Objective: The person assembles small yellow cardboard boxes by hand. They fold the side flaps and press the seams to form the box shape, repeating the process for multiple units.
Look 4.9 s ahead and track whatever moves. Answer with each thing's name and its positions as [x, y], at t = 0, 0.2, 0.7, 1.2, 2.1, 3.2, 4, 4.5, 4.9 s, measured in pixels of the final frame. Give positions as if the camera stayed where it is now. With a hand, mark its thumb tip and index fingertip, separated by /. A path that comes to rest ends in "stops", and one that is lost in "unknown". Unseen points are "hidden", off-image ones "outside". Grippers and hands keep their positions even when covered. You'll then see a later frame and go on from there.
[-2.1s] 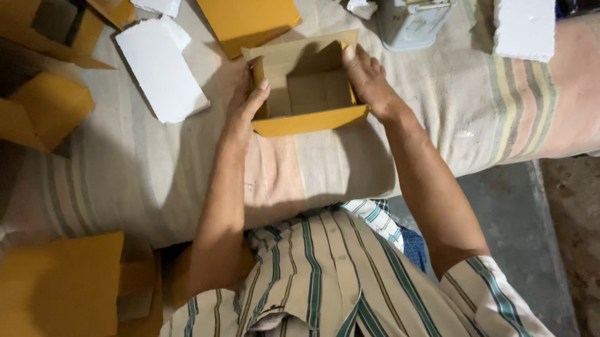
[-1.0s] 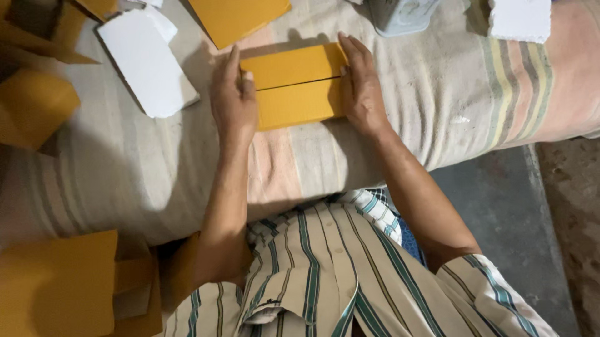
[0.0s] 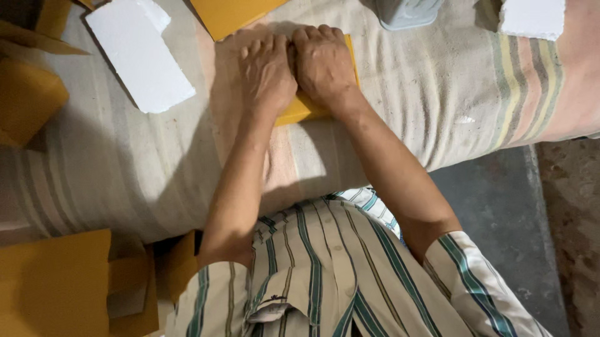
small yellow cardboard box: [298, 80] [298, 82] [296, 81] [297, 77] [296, 74] [296, 73] [296, 73] [303, 82] [251, 83]
left hand: [282, 60]/[281, 40] [271, 47]/[264, 49] [298, 81]/[284, 44] [288, 106]/[278, 62] [277, 64]/[241, 70] [280, 65]/[243, 71] [281, 66]/[242, 69] [279, 78]/[242, 66] [199, 104]/[154, 64]
right hand: [295, 49]/[302, 43] [315, 46]/[323, 36] [305, 71]/[320, 32] [306, 110]/[315, 53] [321, 61]/[357, 29] [300, 79]/[359, 28] [301, 79]/[357, 29] [324, 73]/[362, 26] [390, 67]/[370, 44]

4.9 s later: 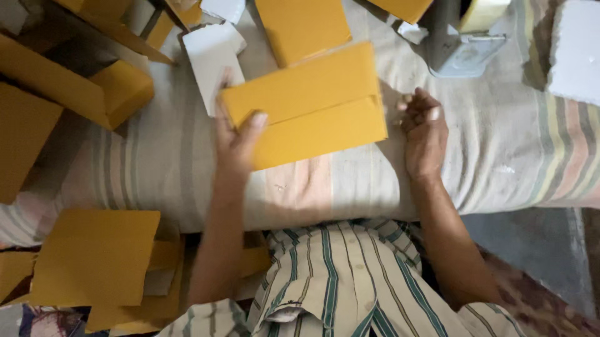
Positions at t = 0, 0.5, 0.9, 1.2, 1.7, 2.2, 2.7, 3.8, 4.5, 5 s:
small yellow cardboard box: [305, 106] [1, 132] hidden hidden hidden hidden hidden hidden hidden hidden
small yellow cardboard box: [302, 24] [302, 24] [302, 24] [302, 24] [303, 9] [356, 118] [358, 100] [348, 96] [356, 115] [362, 114]
left hand: [258, 117]/[229, 79] [2, 226]/outside [32, 153]/outside [117, 72]/[27, 105] [281, 19]/[273, 30] [291, 122]/[282, 112] [271, 91]/[264, 82] [309, 113]/[315, 96] [323, 122]/[289, 68] [314, 131]/[317, 106]
right hand: [434, 110]/[416, 88] [369, 132]/[381, 102] [364, 136]/[370, 109] [365, 135]/[374, 108] [365, 130]/[375, 107] [428, 116]/[438, 95] [468, 93]/[459, 73] [414, 119]/[401, 97] [412, 128]/[451, 80] [313, 114]/[326, 80]

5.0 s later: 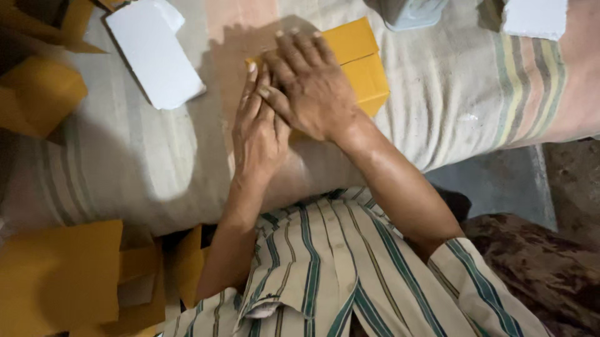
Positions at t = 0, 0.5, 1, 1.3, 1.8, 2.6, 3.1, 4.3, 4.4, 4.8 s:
small yellow cardboard box: [321, 80] [323, 84] [325, 85] [325, 82] [325, 83] [322, 81] [319, 78] [309, 76] stops
left hand: [275, 106]/[273, 78] [326, 53]/[317, 37] [297, 54]/[283, 53] [314, 46]/[297, 48] [305, 48]/[291, 49] [317, 109]/[293, 57] [308, 135]/[282, 78] [272, 141]/[269, 90] [273, 119]/[269, 85] [279, 82]/[252, 29]
right hand: [270, 88]/[278, 48] [332, 52]/[358, 30] [343, 43]/[354, 35] [338, 44]/[360, 30] [337, 37]/[357, 23] [337, 83]/[351, 34] [335, 121]/[344, 69] [357, 129]/[353, 75] [352, 108]/[357, 69] [356, 74]/[384, 29]

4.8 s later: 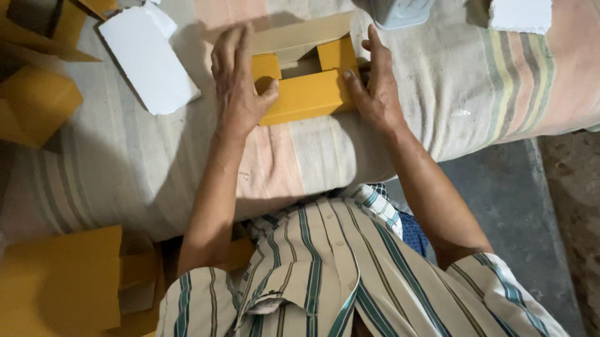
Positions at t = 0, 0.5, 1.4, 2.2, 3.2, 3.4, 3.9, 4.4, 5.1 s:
left hand: [273, 84]/[245, 33] [285, 107]/[277, 79] [281, 50]/[268, 54] [305, 116]/[287, 69] [284, 54]/[280, 33] [284, 41]/[276, 50] [294, 91]/[285, 59] [293, 119]/[272, 62] [297, 60]/[238, 46]
right hand: [349, 73]/[375, 29] [235, 82]/[244, 45] [326, 49]/[336, 42] [314, 104]/[321, 44] [295, 53]/[301, 41] [295, 41]/[306, 41] [299, 95]/[314, 44] [309, 122]/[310, 49] [310, 56]/[332, 23]

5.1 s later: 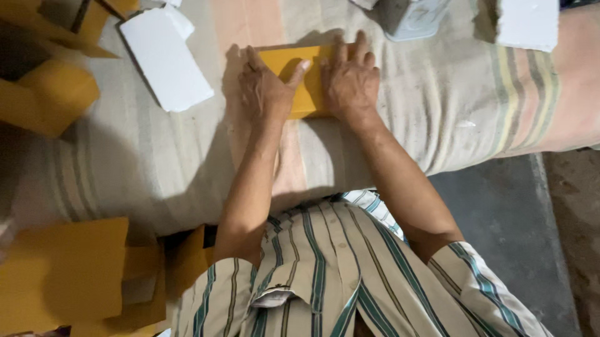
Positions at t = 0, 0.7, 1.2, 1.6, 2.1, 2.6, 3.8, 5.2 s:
small yellow cardboard box: [307, 81] [314, 87] [310, 79] [311, 80] [309, 83] [310, 80] [326, 79] hidden
left hand: [307, 66]/[251, 50] [295, 83]/[253, 56] [279, 65]/[255, 56] [294, 57]/[286, 37] [291, 45]/[281, 49] [306, 131]/[305, 77] [293, 75]/[259, 56] [274, 81]/[281, 81]
right hand: [320, 62]/[342, 32] [342, 68]/[376, 35] [334, 55]/[372, 35] [299, 54]/[318, 33] [315, 44]/[325, 38] [304, 121]/[308, 58] [352, 81]/[381, 39] [341, 133]/[342, 114]

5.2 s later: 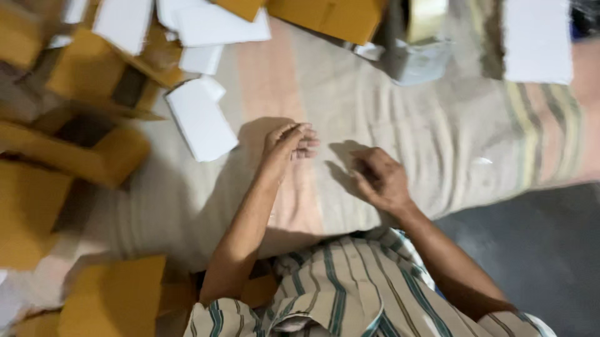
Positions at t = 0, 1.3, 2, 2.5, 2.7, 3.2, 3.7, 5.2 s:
small yellow cardboard box: [326, 16] [279, 78] [311, 145] [326, 132] [334, 127] [324, 133] [324, 130] [328, 139]
flat yellow cardboard box blank: hidden [326, 82] [269, 111] stops
left hand: [293, 128]/[300, 126] [246, 101]/[253, 100] [229, 142]/[225, 131] [276, 116]/[283, 84] [265, 90]/[278, 64] [326, 166]/[317, 151] [307, 134]/[256, 98] [313, 106]/[306, 97]
right hand: [356, 173]/[355, 155] [370, 159]/[369, 146] [409, 125]/[399, 103] [366, 138]/[396, 107] [375, 141]/[410, 107] [372, 141]/[386, 117] [376, 130]/[400, 98] [338, 111]/[352, 96]

